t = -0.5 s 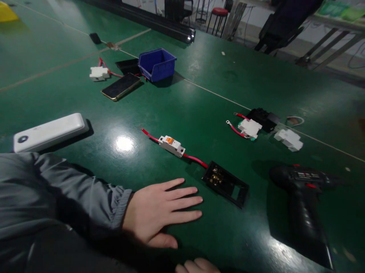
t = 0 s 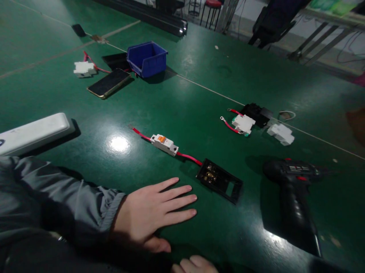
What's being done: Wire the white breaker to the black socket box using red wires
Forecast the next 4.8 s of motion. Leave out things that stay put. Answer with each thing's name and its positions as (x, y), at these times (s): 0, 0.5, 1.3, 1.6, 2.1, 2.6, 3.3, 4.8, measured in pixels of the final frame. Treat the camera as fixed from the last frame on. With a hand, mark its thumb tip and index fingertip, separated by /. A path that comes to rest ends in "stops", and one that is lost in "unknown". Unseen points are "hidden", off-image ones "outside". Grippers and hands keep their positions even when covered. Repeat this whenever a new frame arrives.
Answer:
black socket box: (220, 180) (220, 180) (220, 180) (220, 180) (220, 180) (220, 180) (220, 180) (214, 175)
white breaker with red wires: (164, 144) (164, 144) (164, 144) (164, 144) (164, 144) (164, 144) (164, 144) (159, 137)
left hand: (170, 252)/(198, 213) (172, 250)/(197, 210) (172, 245)/(198, 207) (170, 244)/(197, 207) (170, 242)/(196, 207) (171, 245)/(201, 209) (172, 246)/(199, 214) (189, 167)/(206, 164)

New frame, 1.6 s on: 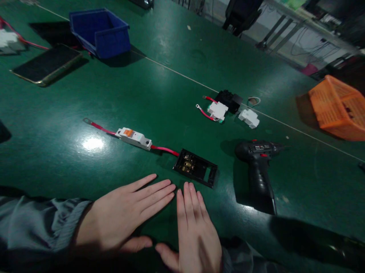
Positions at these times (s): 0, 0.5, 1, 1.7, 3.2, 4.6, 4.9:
black socket box: (196, 168) (196, 168) (196, 168) (196, 168) (192, 163) (138, 74) (137, 75)
white breaker with red wires: (134, 138) (134, 138) (134, 138) (134, 138) (127, 131) hidden hidden
left hand: (151, 239)/(176, 198) (150, 238)/(174, 199) (151, 241)/(179, 200) (151, 242)/(176, 205) (166, 160)/(183, 154) (134, 85)/(127, 86) (133, 86)/(126, 81)
right hand: (155, 242)/(177, 191) (156, 244)/(177, 193) (159, 243)/(176, 195) (154, 252)/(156, 216) (191, 242)/(194, 250) (190, 221)/(185, 230) (195, 218)/(184, 225)

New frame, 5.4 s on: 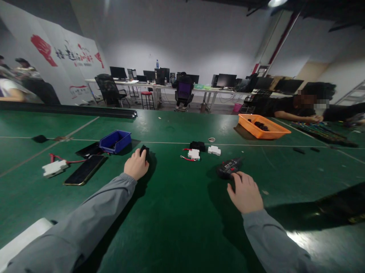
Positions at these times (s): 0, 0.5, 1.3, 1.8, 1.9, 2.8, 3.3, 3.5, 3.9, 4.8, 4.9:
black cordless drill: (231, 171) (240, 170) (244, 172) stops
black socket box: (145, 152) (143, 153) (147, 152) (146, 152) (146, 153) (145, 153) (145, 154) (146, 155) (148, 157) (150, 163) (150, 163)
white breaker with green clips: (194, 154) (194, 154) (194, 154) (194, 154) (194, 154) (194, 154) (192, 160) (183, 169) (183, 174) (178, 197) (178, 197)
red wire with ring terminal: (188, 159) (188, 159) (190, 164) (180, 176) (169, 187) (179, 216) stops
left hand: (147, 161)/(146, 150) (144, 163)/(145, 150) (145, 161)/(147, 150) (141, 159)/(139, 149) (141, 159)/(140, 149) (140, 161)/(141, 148) (139, 162)/(140, 148) (140, 163)/(142, 149) (146, 162)/(148, 150) (150, 160)/(147, 160) (150, 160)/(148, 160)
right hand: (232, 182)/(232, 176) (223, 172)/(224, 166) (192, 167)/(193, 168) (182, 178)/(183, 178) (173, 189)/(173, 189) (195, 166)/(197, 158) (190, 172)/(189, 166) (182, 180)/(178, 173) (182, 177)/(181, 171) (190, 155)/(190, 149) (191, 155)/(192, 150)

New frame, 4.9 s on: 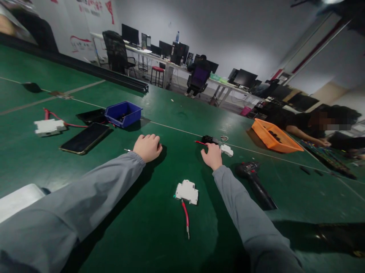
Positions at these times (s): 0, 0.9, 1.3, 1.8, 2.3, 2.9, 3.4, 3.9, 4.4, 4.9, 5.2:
black socket box: (160, 147) (159, 146) (158, 146) (157, 145) (157, 145) (157, 145) (157, 145) (156, 145) (157, 148) (153, 154) (150, 153)
short red wire: (200, 143) (201, 146) (199, 150) (202, 167) (196, 182) stops
black socket box: (209, 140) (209, 140) (209, 140) (209, 140) (209, 140) (205, 144) (213, 177) (207, 179) (203, 187) stops
left hand: (162, 144)/(158, 144) (161, 145)/(158, 145) (162, 145)/(158, 145) (162, 145)/(158, 145) (162, 145)/(158, 145) (162, 145)/(157, 145) (162, 145)/(157, 145) (162, 146)/(157, 145) (165, 150)/(158, 149) (153, 155)/(152, 148) (134, 177)/(139, 168)
right hand: (204, 149)/(205, 144) (204, 151)/(204, 151) (200, 155)/(198, 153) (199, 155)/(197, 154) (199, 153)/(198, 147) (207, 149)/(210, 144) (221, 181)/(225, 176) (217, 184)/(218, 178) (223, 181)/(217, 178) (221, 182)/(215, 179) (221, 182)/(214, 179)

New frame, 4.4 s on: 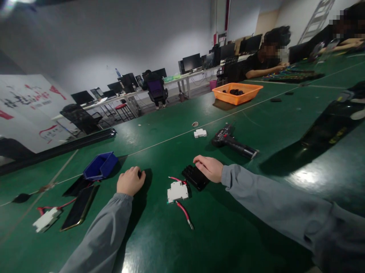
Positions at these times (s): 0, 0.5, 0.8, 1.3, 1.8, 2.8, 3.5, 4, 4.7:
black socket box: (140, 174) (135, 182) (133, 183) (132, 183) (132, 184) (147, 162) (185, 134) stops
white breaker with red wires: hidden (123, 207) (127, 200) (128, 204) (130, 204) (142, 174) (167, 154) (180, 143) (180, 143)
black socket box: (195, 177) (195, 178) (196, 177) (197, 178) (198, 178) (200, 178) (203, 174) (204, 174) (184, 170)
left hand: (144, 172)/(140, 175) (130, 185)/(129, 178) (127, 212)/(129, 201) (123, 219)/(129, 197) (128, 214)/(132, 197) (145, 171)/(143, 160) (186, 141)/(184, 133) (170, 161)/(173, 153) (171, 204)/(172, 187)
right hand: (196, 164)/(194, 164) (196, 166)/(193, 166) (196, 166)/(192, 167) (195, 168)/(192, 167) (195, 168)/(193, 167) (194, 168)/(192, 167) (193, 169)/(192, 167) (193, 172)/(192, 164) (195, 174)/(188, 166)

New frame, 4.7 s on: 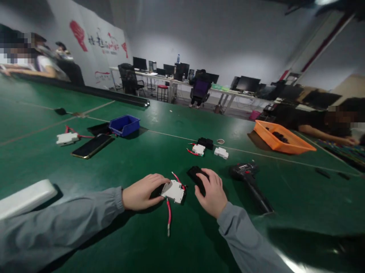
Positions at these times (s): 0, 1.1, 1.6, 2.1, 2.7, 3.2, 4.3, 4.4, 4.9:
white breaker with green clips: (173, 191) (168, 181) (175, 181) (174, 181) (189, 176) (184, 179) stops
red wire with ring terminal: (169, 215) (169, 215) (169, 215) (164, 221) (161, 174) (165, 186) (163, 177) (163, 176) (167, 181)
short red wire: (179, 180) (185, 185) (189, 180) (189, 181) hidden hidden hidden hidden hidden
black socket box: (197, 178) (204, 173) stops
left hand: (162, 198)/(172, 183) (158, 183)/(168, 173) (157, 189)/(170, 178) (162, 215)/(167, 213) (160, 173)/(161, 178) (163, 185)/(163, 189) (158, 176)/(167, 169) (158, 177)/(167, 169) (162, 178)/(168, 182)
right hand: (198, 186)/(196, 175) (191, 192)/(191, 195) (194, 188)/(195, 189) (184, 194)/(187, 174) (195, 174)/(191, 172) (191, 175)/(186, 174) stops

